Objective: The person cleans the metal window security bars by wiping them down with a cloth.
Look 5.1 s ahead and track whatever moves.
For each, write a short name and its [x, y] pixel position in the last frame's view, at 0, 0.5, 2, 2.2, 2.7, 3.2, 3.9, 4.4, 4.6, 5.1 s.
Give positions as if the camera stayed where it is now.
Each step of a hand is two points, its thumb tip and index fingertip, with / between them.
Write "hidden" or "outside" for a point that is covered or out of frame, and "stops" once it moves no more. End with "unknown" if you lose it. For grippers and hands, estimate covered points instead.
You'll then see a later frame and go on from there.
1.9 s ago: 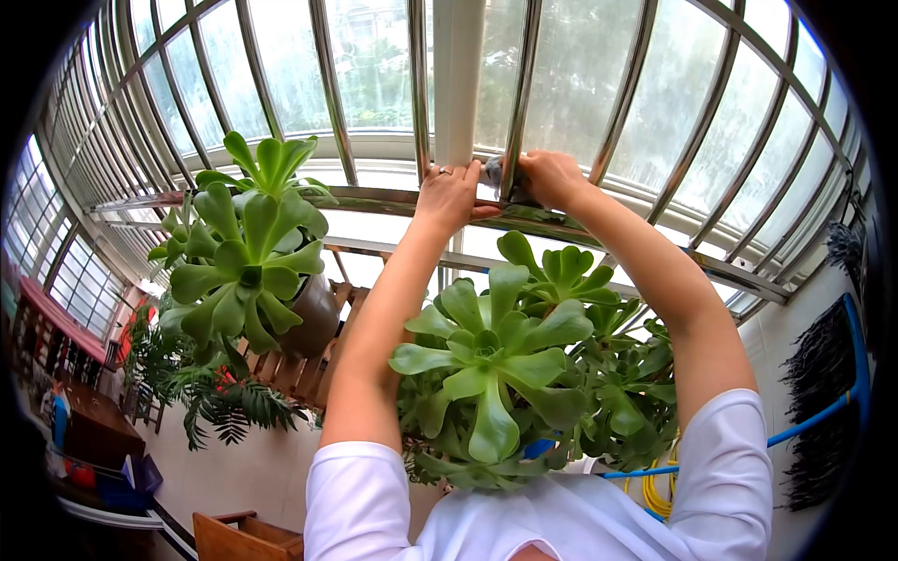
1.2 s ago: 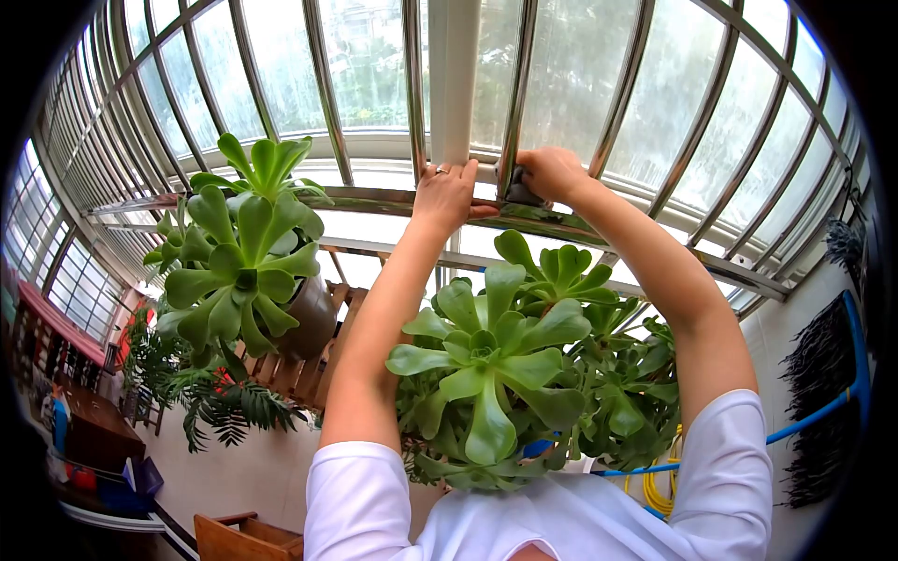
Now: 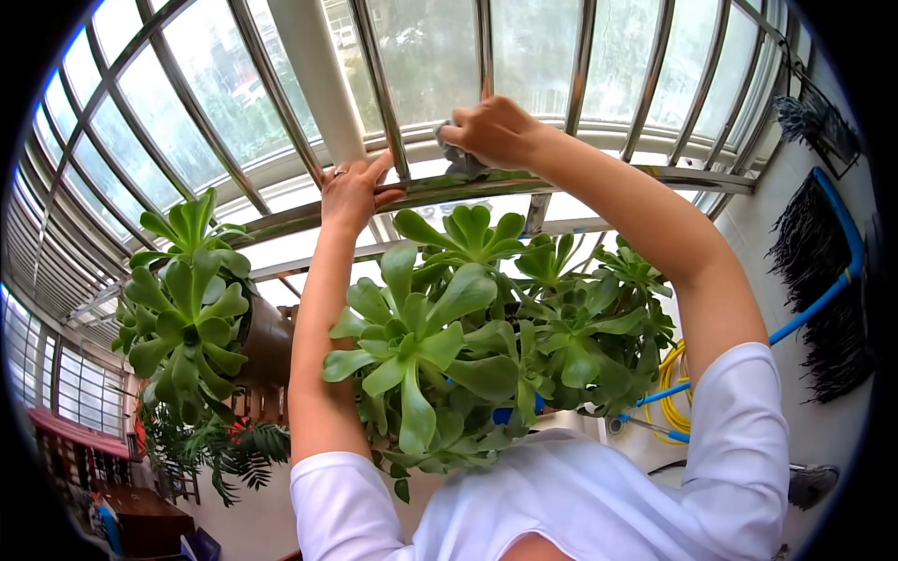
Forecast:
gray cleaning cloth: [460, 154] [523, 156] [473, 148] [485, 148] [513, 151] [529, 156] [521, 156] [545, 169] [551, 151] [621, 144]
left hand: [400, 194]/[391, 155] [401, 199]/[387, 148] [427, 192]/[431, 159] [427, 191]/[430, 157] [426, 190]/[430, 158] [425, 191]/[431, 159] [422, 190]/[434, 159] [417, 167]/[442, 133] [532, 149]/[526, 104] [495, 25]/[435, 15]
right hand: [466, 133]/[459, 132] [540, 146]/[519, 129] [488, 138]/[470, 133] [509, 140]/[493, 140] [534, 141]/[531, 144] [549, 155]/[542, 154] [546, 161]/[535, 156] [567, 165]/[537, 155] [557, 149]/[536, 123] [622, 112]/[611, 96]

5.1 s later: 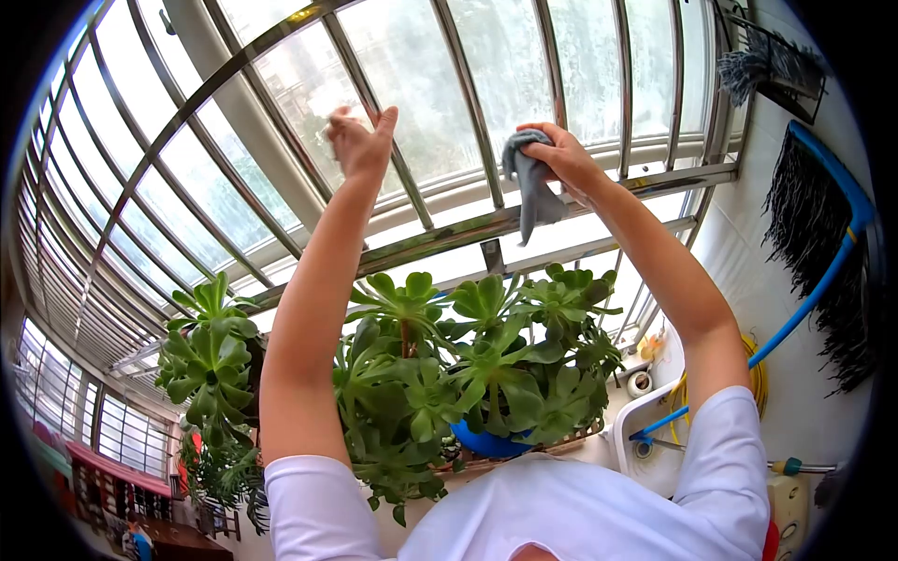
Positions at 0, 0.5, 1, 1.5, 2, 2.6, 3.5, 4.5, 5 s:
gray cleaning cloth: [532, 180] [514, 226] [535, 226] [557, 189] [600, 197] [579, 183] [585, 188] [525, 209] [547, 209]
left hand: [392, 108]/[347, 113] [410, 112]/[398, 129] [371, 72]/[352, 80] [400, 59]/[362, 41] [469, 59]/[456, 67] stops
right hand: [521, 149]/[515, 135] [496, 203]/[502, 187] [521, 202]/[514, 195] [575, 201]/[565, 191] [601, 189]/[609, 165] [587, 191]/[588, 178] [581, 157]/[588, 150] [518, 190]/[516, 188] [533, 172]/[534, 174]

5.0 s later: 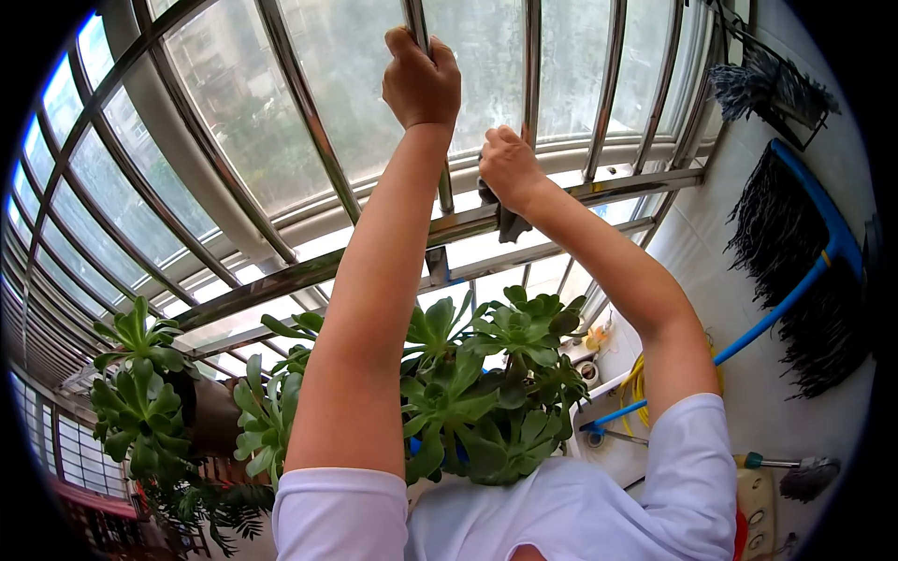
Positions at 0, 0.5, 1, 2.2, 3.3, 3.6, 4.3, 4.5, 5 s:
gray cleaning cloth: [502, 213] [478, 210] [497, 213] [573, 199] [592, 168] [609, 182] [625, 195] [626, 211] [599, 194]
right hand: [489, 170]/[489, 172] [471, 180]/[462, 178] [493, 184]/[481, 182] [581, 164]/[581, 158] [592, 163]/[576, 143] [618, 161]/[605, 138] [631, 175]/[639, 170] [642, 184]/[642, 176] [599, 190]/[603, 168]

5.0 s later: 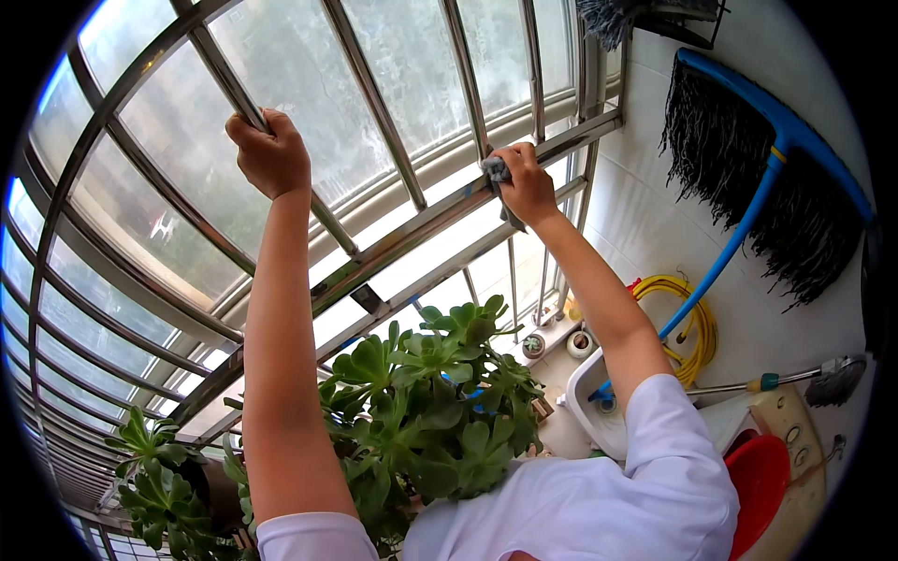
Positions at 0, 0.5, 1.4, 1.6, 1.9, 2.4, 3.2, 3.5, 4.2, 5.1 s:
gray cleaning cloth: [500, 180] [507, 169] [540, 156] [546, 142] [553, 145] [577, 119] [586, 109] [597, 107] [588, 133] [599, 118]
left hand: [268, 109]/[252, 116] [267, 110]/[251, 116] [266, 121]/[231, 116] [400, 97]/[414, 73] [485, 73]/[426, 36] [469, 45]/[449, 55] stops
right hand: [499, 175]/[494, 153] [500, 158]/[501, 131] [541, 141]/[557, 127] [538, 141]/[557, 128] [552, 132]/[565, 121] [571, 120]/[587, 113] [576, 113]/[590, 94] [584, 105]/[610, 97] [575, 141]/[597, 127] [588, 122]/[606, 114]

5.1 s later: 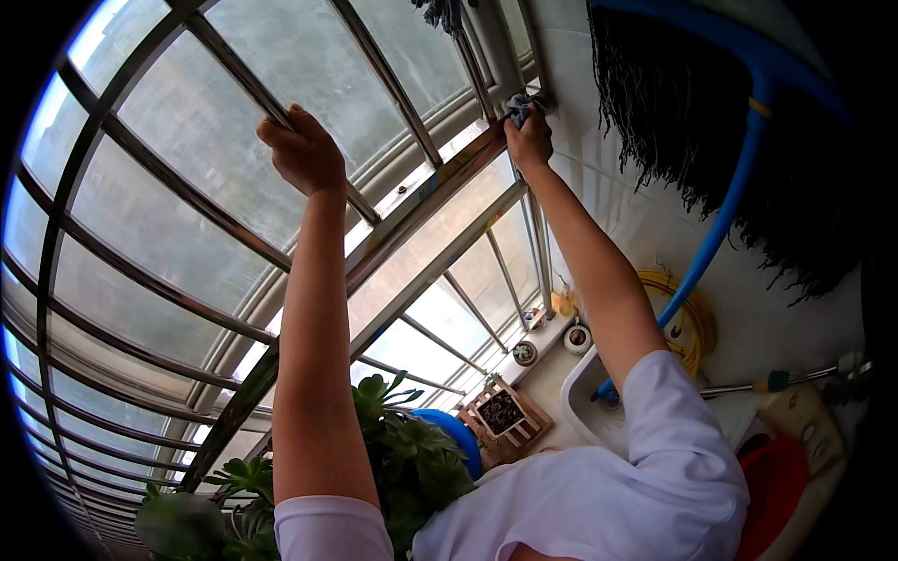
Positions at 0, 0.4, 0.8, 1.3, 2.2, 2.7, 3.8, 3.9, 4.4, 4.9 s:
gray cleaning cloth: [519, 109] [516, 103] [518, 101] [485, 143] [466, 137] [425, 164] [464, 151] [442, 158] [466, 138] [439, 177]
right hand: [504, 119]/[527, 101] [516, 111]/[520, 90] [511, 115]/[507, 100] [457, 164]/[482, 128] [461, 155]/[439, 145] [431, 150]/[418, 163] [440, 163]/[433, 137] [433, 169]/[434, 139] [448, 148]/[437, 137] [420, 197]/[420, 164]

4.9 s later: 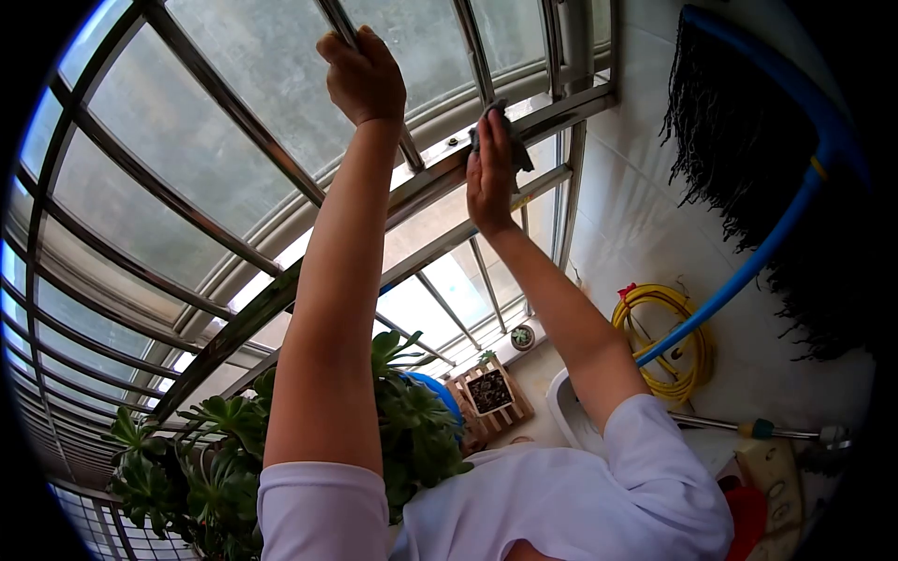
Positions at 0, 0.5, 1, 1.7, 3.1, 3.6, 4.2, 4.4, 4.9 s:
gray cleaning cloth: [500, 137] [474, 149] [500, 154] [430, 186] [210, 357] [216, 325] [195, 299] [177, 314] [155, 228]
left hand: [369, 27]/[346, 42] [367, 27]/[346, 42] [367, 27]/[347, 42] [379, 64]/[342, 58] [120, 266]/[147, 249] [135, 336]/[167, 242] [112, 274]/[143, 247] [116, 266]/[143, 239] [123, 234]/[136, 211]
right hand: [473, 153]/[483, 120] [444, 177]/[428, 147] [492, 179]/[477, 159] [440, 203]/[424, 188] [210, 364]/[202, 335] [129, 234]/[144, 232] [127, 204]/[157, 120] [96, 312]/[182, 306] [135, 174]/[139, 168]

